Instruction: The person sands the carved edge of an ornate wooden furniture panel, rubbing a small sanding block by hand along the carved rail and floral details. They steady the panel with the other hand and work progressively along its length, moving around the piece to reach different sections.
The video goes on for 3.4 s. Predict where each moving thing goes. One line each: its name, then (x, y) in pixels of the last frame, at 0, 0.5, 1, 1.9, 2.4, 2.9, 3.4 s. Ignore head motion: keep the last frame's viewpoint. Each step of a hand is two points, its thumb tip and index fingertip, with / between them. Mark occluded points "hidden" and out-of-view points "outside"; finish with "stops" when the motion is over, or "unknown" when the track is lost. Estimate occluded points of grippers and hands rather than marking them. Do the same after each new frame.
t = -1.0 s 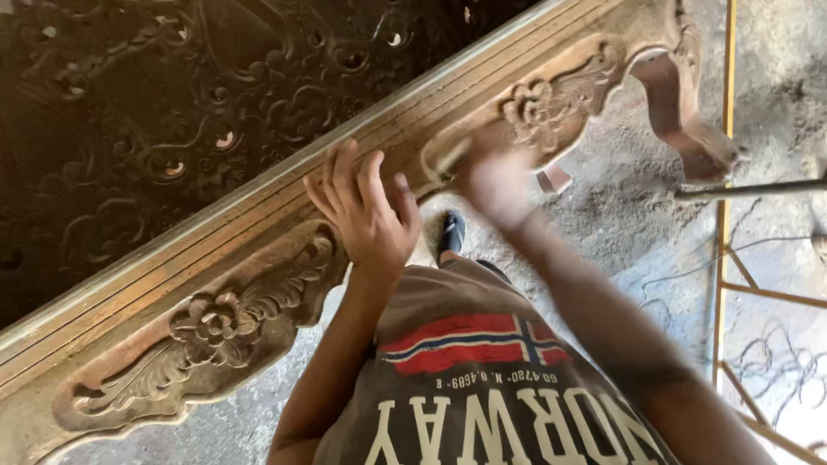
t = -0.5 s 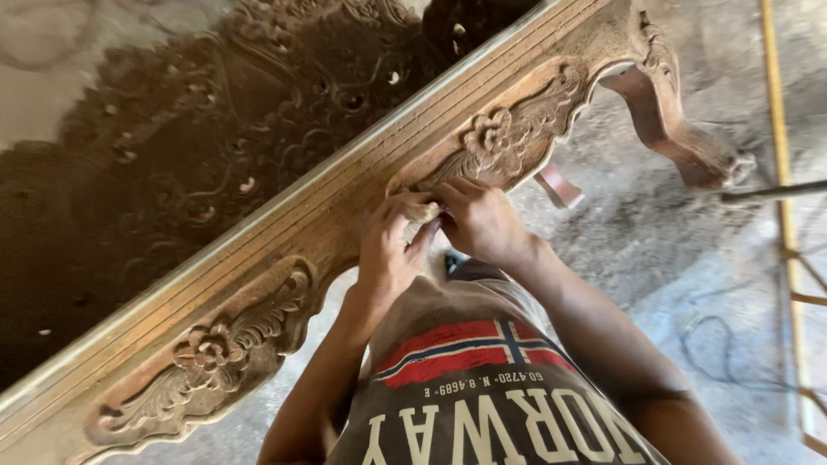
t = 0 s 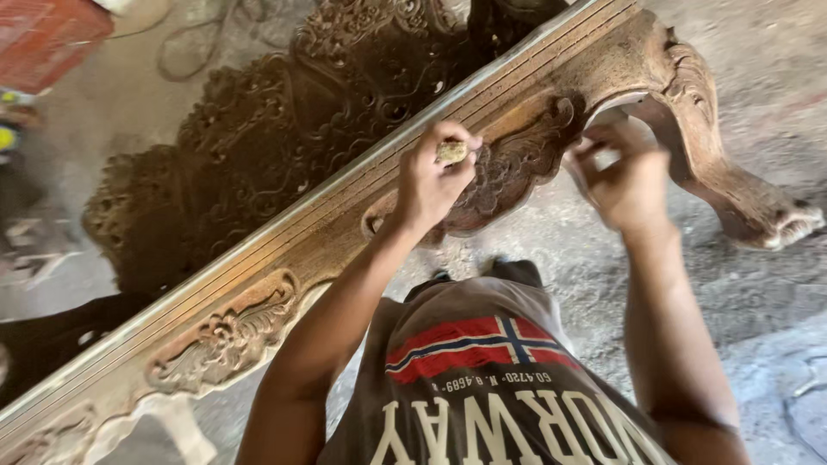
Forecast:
small wooden-handled brush: (451, 152) (436, 165) (479, 164) (477, 166) (442, 171) (460, 140) (494, 106)
left hand: (469, 155)/(463, 152) (487, 158)/(484, 154) (509, 163)/(518, 156) (502, 160)/(507, 159) (482, 162)/(485, 160) (503, 128)/(506, 131) (534, 109)/(529, 115)
right hand: (571, 151)/(574, 140) (630, 117)/(657, 103) (627, 134)/(650, 109) (624, 137)/(642, 111) (631, 136)/(648, 108) (629, 136)/(647, 111) (626, 131)/(651, 106)

